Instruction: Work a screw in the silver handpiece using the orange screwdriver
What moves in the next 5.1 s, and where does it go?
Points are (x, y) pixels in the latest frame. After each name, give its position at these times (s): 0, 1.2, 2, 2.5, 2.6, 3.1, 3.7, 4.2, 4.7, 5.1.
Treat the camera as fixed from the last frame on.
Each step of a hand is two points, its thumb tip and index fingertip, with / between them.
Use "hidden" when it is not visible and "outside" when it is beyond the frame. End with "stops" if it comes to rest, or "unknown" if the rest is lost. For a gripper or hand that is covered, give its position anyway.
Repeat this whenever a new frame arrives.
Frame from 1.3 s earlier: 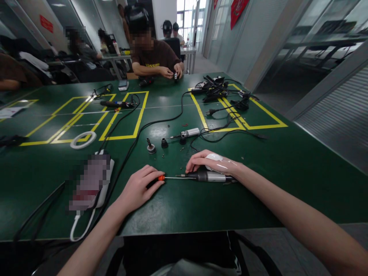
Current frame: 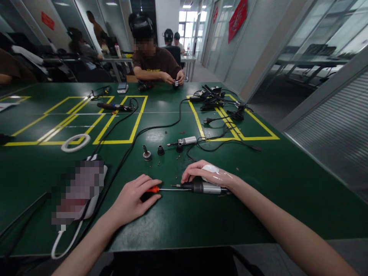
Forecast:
right hand: (183, 173)/(183, 183) (192, 158)/(191, 170) (187, 165)/(186, 175) (186, 167)/(186, 179) stops

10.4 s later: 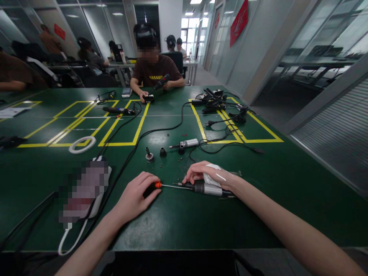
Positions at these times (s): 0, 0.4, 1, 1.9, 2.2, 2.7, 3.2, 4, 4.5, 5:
right hand: (188, 169)/(188, 181) (188, 170)/(188, 180) (188, 169)/(189, 181) (188, 169)/(189, 181) (188, 169)/(189, 181) (188, 169)/(188, 181) (188, 169)/(187, 181) (188, 169)/(187, 181) (189, 168)/(188, 179) (201, 157)/(198, 167)

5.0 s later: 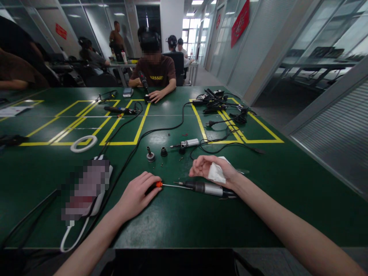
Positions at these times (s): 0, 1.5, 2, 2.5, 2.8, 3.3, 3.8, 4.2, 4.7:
right hand: (201, 157)/(199, 167) (206, 152)/(204, 160) (191, 169)/(187, 180) (190, 173)/(187, 183) stops

